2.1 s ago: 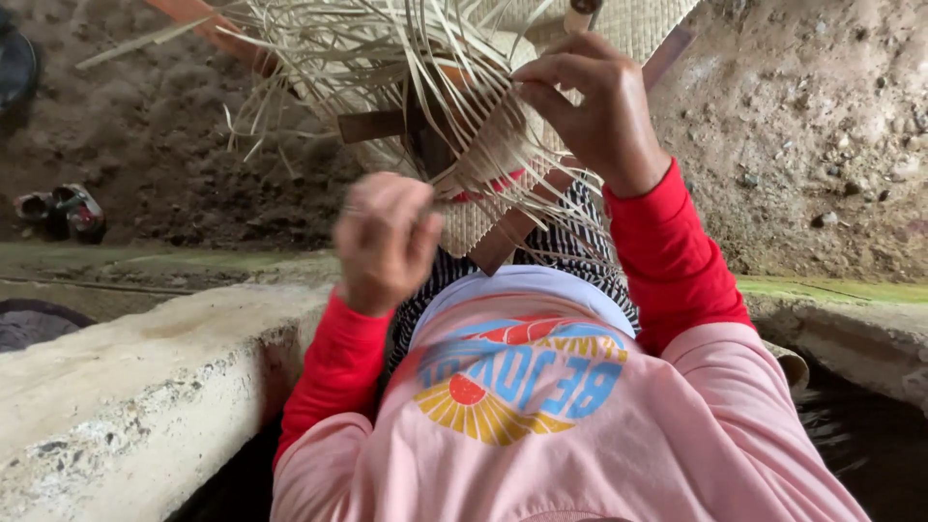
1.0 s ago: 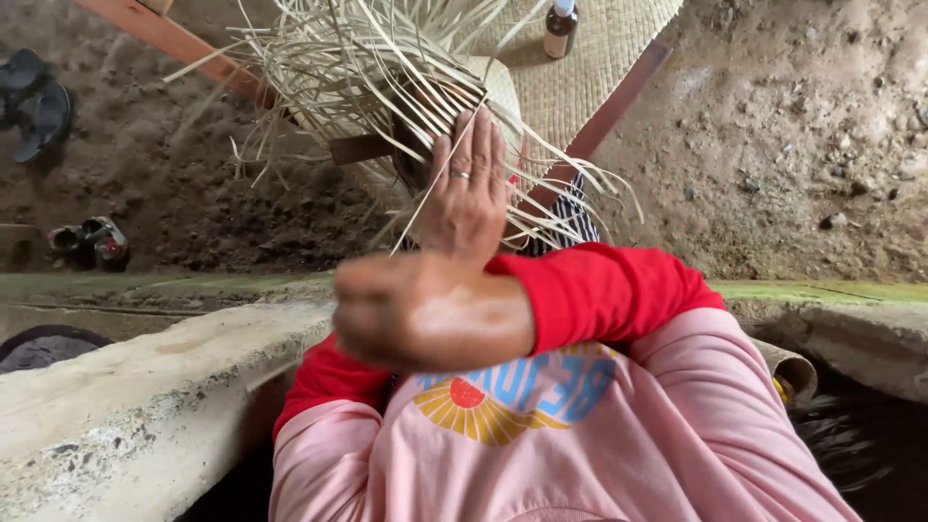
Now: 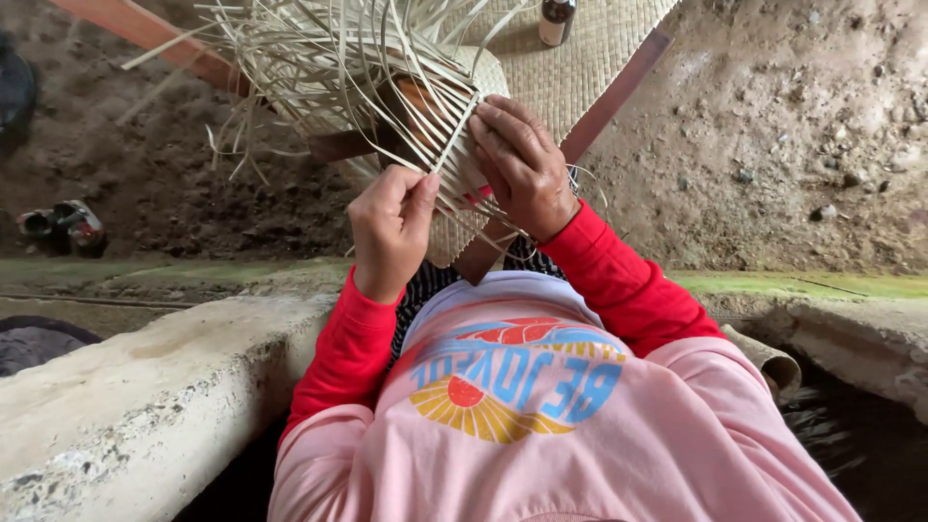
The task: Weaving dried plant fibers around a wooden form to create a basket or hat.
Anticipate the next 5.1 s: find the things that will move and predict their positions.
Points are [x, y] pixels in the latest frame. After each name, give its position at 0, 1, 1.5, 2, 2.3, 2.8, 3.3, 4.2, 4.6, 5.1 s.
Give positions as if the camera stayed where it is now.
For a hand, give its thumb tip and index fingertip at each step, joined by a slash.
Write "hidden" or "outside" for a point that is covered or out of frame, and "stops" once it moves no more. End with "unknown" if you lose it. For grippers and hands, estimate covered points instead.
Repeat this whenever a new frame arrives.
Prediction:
partly woven straw piece with loose fiber strands: [452, 123] [436, 127] [432, 135] [431, 136] [424, 136] [399, 133] [400, 128] [429, 132] [396, 131] [407, 125]
left hand: [431, 177]/[420, 203] [404, 194]/[397, 205] [400, 198]/[395, 201] [405, 183]/[400, 198] [405, 182]/[401, 171] [409, 180]/[397, 189] [409, 173]/[397, 181] [418, 167]/[397, 181] [414, 173]/[396, 185] [413, 173]/[397, 171]
right hand: [479, 144]/[472, 118] [480, 127]/[473, 111] [479, 128]/[472, 114] [481, 128]/[471, 111] [461, 141]/[440, 130] [383, 138]/[399, 154] [385, 184]/[406, 176] [440, 199]/[440, 197] [378, 145]/[381, 157] [420, 151]/[407, 144]

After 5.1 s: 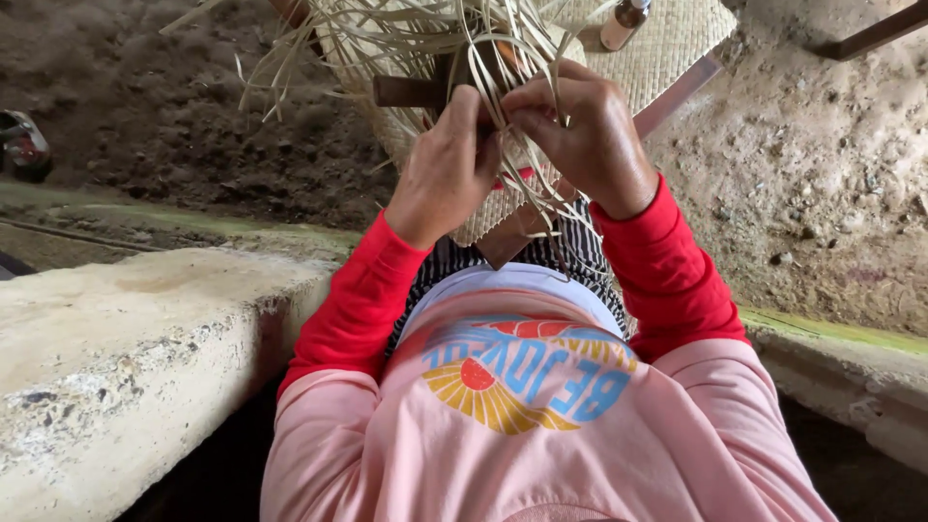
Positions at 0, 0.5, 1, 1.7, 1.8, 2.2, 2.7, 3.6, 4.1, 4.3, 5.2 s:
partly woven straw piece with loose fiber strands: [508, 84] [511, 81] [521, 83] [522, 84] [521, 82] [511, 65] [524, 77] [528, 88] [524, 84] [523, 78] [535, 68]
left hand: [496, 136]/[486, 130] [499, 134]/[492, 114] [506, 131]/[484, 117] [503, 125]/[486, 100] [506, 123]/[486, 95] [502, 131]/[489, 70] [512, 129]/[487, 74] [507, 119]/[469, 45] [513, 106]/[497, 20] [514, 113]/[503, 21] [520, 107]/outside
right hand: [513, 114]/[506, 103] [494, 87]/[501, 93] [543, 206]/[553, 203] [520, 150]/[528, 156] [532, 148]/[532, 162] [504, 84]/[499, 93] [526, 108]/[523, 98] [572, 138]/[564, 142] [525, 139]/[533, 151] [521, 95]/[527, 116] [554, 90]/[559, 103]

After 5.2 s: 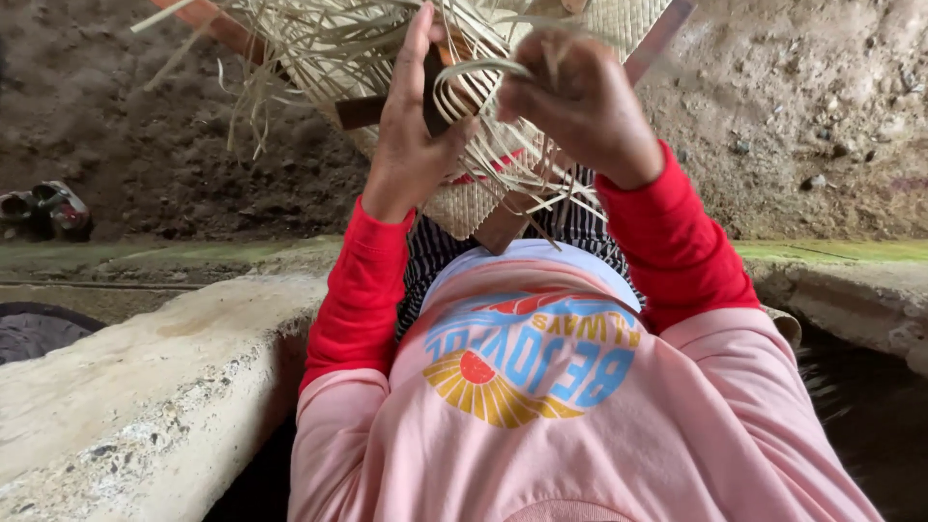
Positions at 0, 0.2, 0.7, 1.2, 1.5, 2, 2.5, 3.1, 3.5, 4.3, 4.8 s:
left hand: [474, 113]/[423, 12] [471, 110]/[432, 17] [480, 109]/[435, 22] [468, 103]/[463, 35] [470, 106]/[452, 32] [488, 107]/[456, 31] [473, 109]/[453, 28] [484, 104]/[450, 26] [482, 100]/[452, 22] [474, 99]/[470, 27] [493, 91]/[480, 32]
right hand: [501, 92]/[507, 105] [505, 159]/[508, 152] [511, 147]/[516, 168] [462, 60]/[469, 70] [489, 79]/[501, 74] [471, 83]/[469, 71] [472, 103]/[490, 99] [507, 141]/[511, 127] [513, 133]/[523, 133] [477, 68]/[493, 75] [482, 80]/[502, 81]

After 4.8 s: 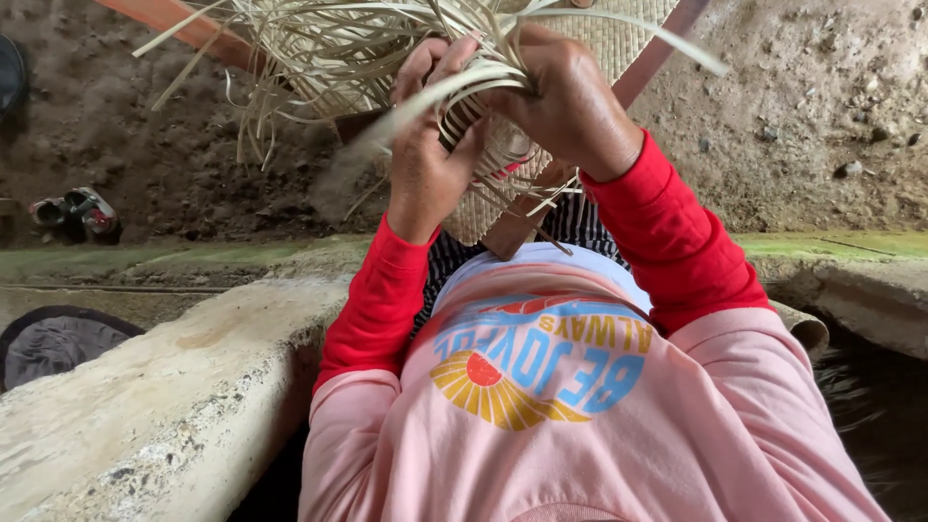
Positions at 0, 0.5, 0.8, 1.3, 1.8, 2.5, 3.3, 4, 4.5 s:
left hand: [490, 103]/[472, 46] [497, 101]/[434, 24] [490, 96]/[439, 20] [487, 91]/[447, 31] [487, 105]/[446, 27] [513, 94]/[449, 18] [480, 84]/[454, 15] [499, 79]/[457, 13] [496, 76]/[461, 11]
right hand: [479, 91]/[500, 92] [517, 74]/[529, 85] [516, 134]/[543, 124] [467, 88]/[489, 93] [472, 50]/[493, 48] [542, 118]/[563, 127] [482, 57]/[497, 32] [534, 87]/[536, 90] [529, 93]/[555, 100]

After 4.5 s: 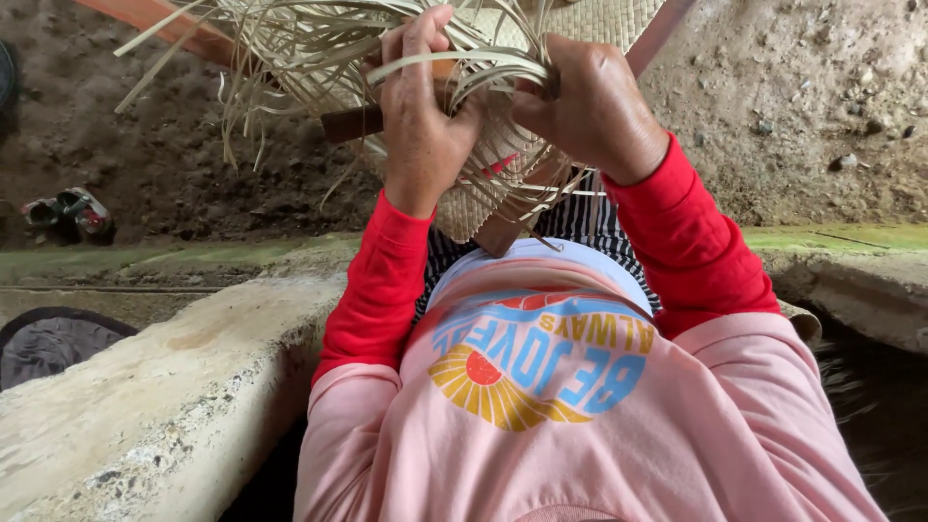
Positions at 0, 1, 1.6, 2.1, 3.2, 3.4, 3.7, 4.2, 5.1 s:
partly woven straw piece with loose fiber strands: [473, 75] [469, 67] [484, 74] [482, 73] [479, 61] stops
left hand: [484, 77]/[446, 13] [481, 69]/outside [490, 68]/outside [483, 83]/[413, 2] [482, 58]/outside [500, 68]/outside [482, 62]/outside [481, 81]/outside [441, 36]/outside
right hand: [519, 94]/[544, 101] [494, 67]/[508, 62] [528, 96]/[537, 84] [509, 119]/[526, 141] [484, 52]/[489, 40] [480, 28]/[505, 38] [532, 43]/[546, 39] [541, 103]/[549, 71] [529, 58]/[547, 55]

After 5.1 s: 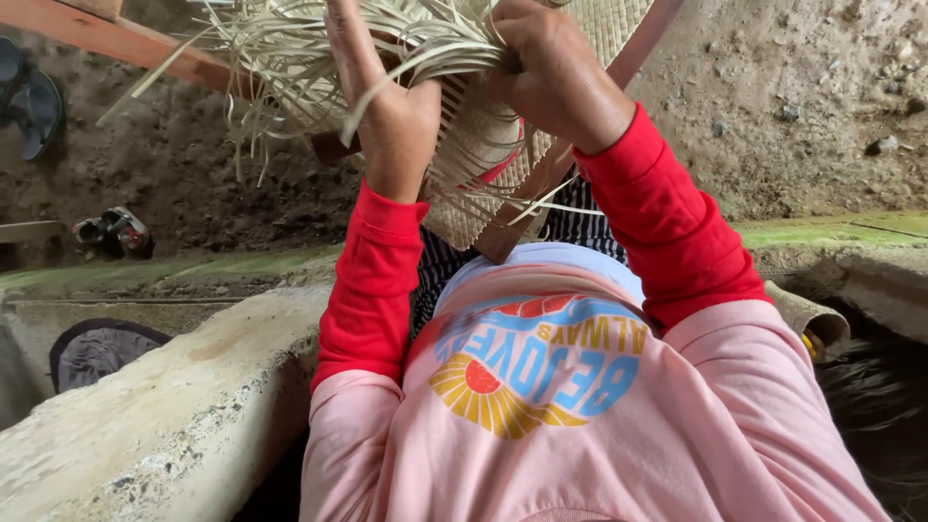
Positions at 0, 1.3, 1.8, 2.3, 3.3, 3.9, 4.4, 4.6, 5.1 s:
partly woven straw piece with loose fiber strands: [461, 75] [464, 64] [459, 68] [466, 85] [448, 79] [419, 87] [405, 93] [401, 102] [428, 101]
left hand: [422, 53]/outside [473, 112]/[478, 77] [462, 119]/[474, 83] [460, 120]/[472, 84] [467, 65]/[456, 1] [351, 319]/[394, 308] [388, 52]/[398, 26] [350, 33]/[357, 42] [419, 186]/[416, 187]
right hand: [505, 70]/[521, 67] [481, 66]/[491, 49] [456, 52]/[454, 37] [519, 58]/[529, 72] [511, 83]/[499, 59] [402, 132]/[385, 90] [324, 71]/[296, 49] [389, 130]/[386, 120] [406, 188]/[394, 161]

